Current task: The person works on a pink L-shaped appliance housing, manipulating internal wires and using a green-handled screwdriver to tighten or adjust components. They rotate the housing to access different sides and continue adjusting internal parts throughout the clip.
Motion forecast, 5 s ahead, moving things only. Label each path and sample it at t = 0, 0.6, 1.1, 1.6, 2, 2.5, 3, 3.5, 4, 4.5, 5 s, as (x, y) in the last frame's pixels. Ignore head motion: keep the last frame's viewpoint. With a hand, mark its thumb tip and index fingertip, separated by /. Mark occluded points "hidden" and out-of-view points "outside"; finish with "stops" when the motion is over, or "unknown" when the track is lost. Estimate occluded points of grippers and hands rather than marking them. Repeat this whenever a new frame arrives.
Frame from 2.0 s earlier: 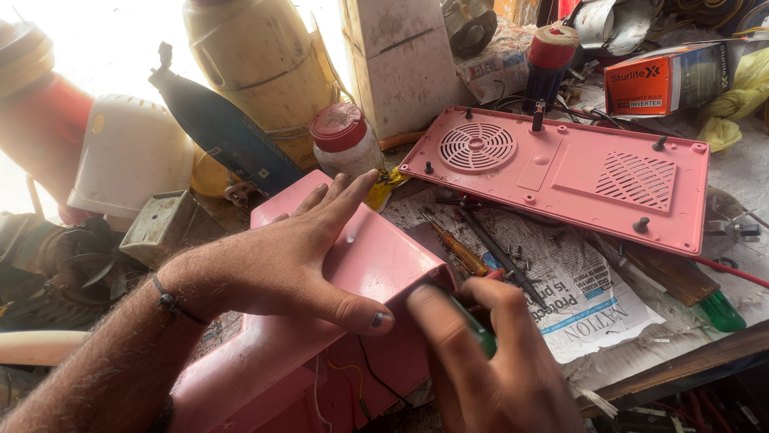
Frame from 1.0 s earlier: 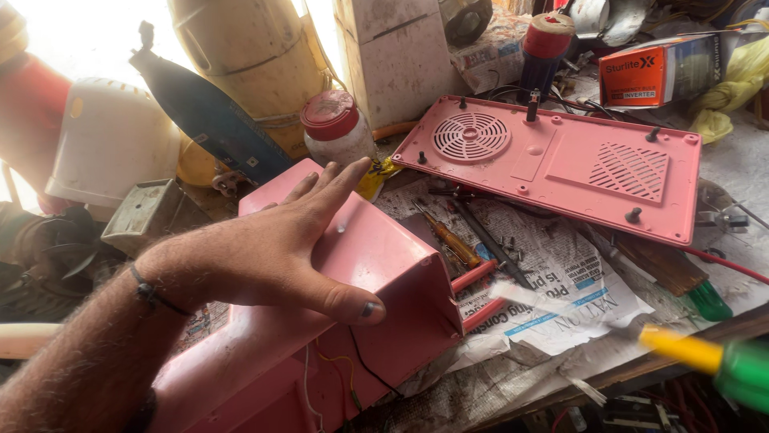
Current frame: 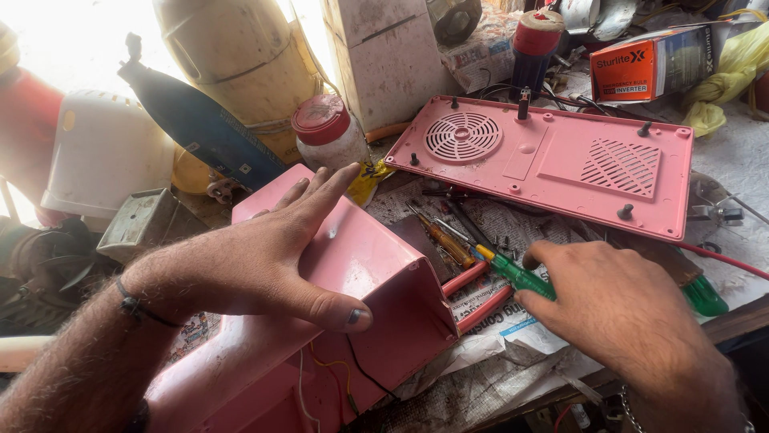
green-handled screwdriver with yellow collar: (502, 265) (515, 246) (505, 270) (511, 251) (517, 255) (510, 263) (513, 258) (507, 266) stops
right hand: (525, 297)/(539, 272) (534, 283)/(539, 248) (523, 302)/(531, 274) (537, 282)/(546, 259) (542, 289)/(557, 268) (535, 289)/(545, 267) (540, 288)/(549, 266) (532, 284)/(537, 264) (523, 255)/(502, 240) (532, 268)/(493, 251) (530, 270)/(489, 254)

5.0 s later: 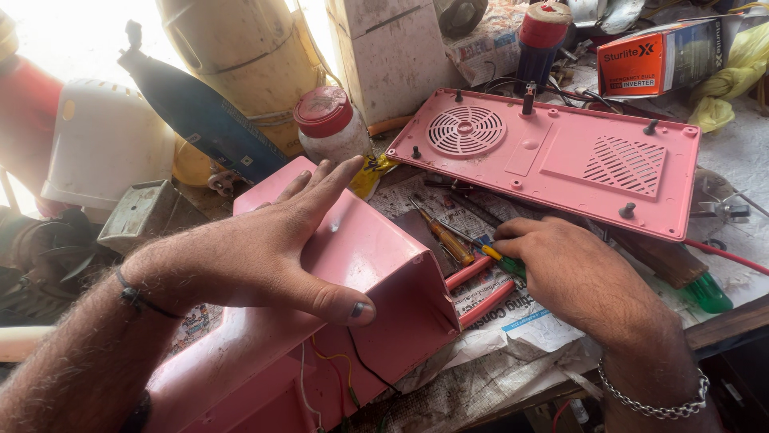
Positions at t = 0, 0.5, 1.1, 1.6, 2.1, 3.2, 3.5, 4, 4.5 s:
pink L-shaped appliance housing: (316, 326) (316, 326) (316, 326) (316, 326) (316, 326) (316, 326) (316, 326) (285, 327) (287, 351)
left hand: (353, 315)/(345, 163) (354, 315)/(344, 163) (355, 313)/(344, 162) (353, 314)/(345, 161) (356, 313)/(344, 162) (366, 295)/(329, 160) (308, 329)/(231, 205) (232, 321)/(239, 260) (251, 341)/(252, 280)
right hand: (532, 266)/(491, 249) (540, 262)/(498, 243) (516, 252)/(500, 238) (543, 249)/(535, 237) (550, 248)/(542, 236) (456, 238)/(448, 215) (328, 145)/(342, 166) (306, 154)/(321, 165) (314, 167)/(319, 174)

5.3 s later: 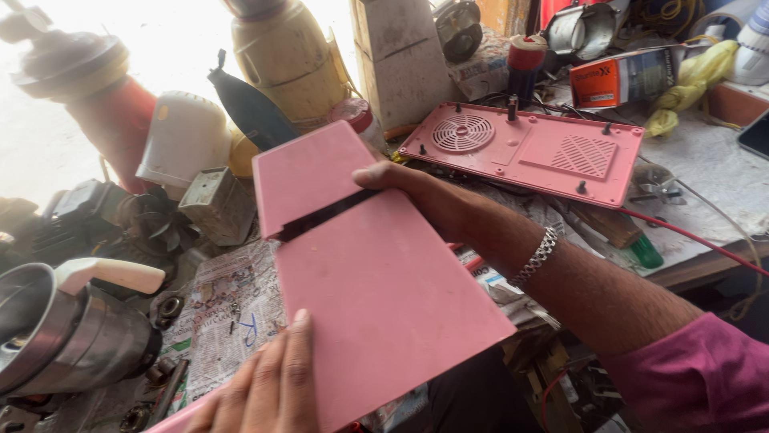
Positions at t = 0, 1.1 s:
pink L-shaped appliance housing: (342, 307) (326, 265)
left hand: (307, 359)/(289, 312) (374, 322)/(309, 292)
right hand: (361, 170)/(336, 198) (363, 188)/(340, 85)

